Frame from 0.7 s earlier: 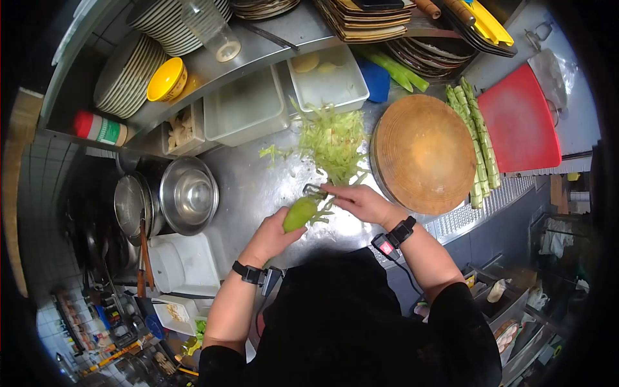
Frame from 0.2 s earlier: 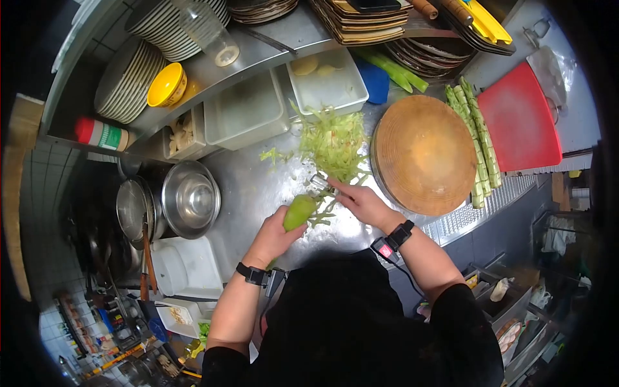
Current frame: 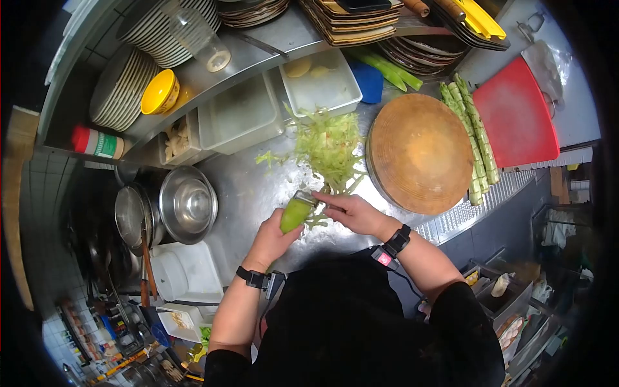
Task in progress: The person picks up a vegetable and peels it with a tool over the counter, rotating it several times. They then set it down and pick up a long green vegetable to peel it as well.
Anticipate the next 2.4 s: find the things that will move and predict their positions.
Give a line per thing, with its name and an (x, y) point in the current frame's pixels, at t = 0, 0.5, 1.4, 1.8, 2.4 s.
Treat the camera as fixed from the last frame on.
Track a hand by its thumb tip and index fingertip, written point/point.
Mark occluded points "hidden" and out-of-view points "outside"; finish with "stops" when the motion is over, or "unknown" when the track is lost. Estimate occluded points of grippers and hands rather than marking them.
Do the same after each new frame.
metal vegetable peeler: (311, 200) (316, 188) (311, 207) (316, 188) (320, 188)
right hand: (327, 214)/(313, 193) (332, 202)/(321, 185) (325, 219)/(310, 198) (328, 206)/(318, 186) (334, 206)/(323, 187)

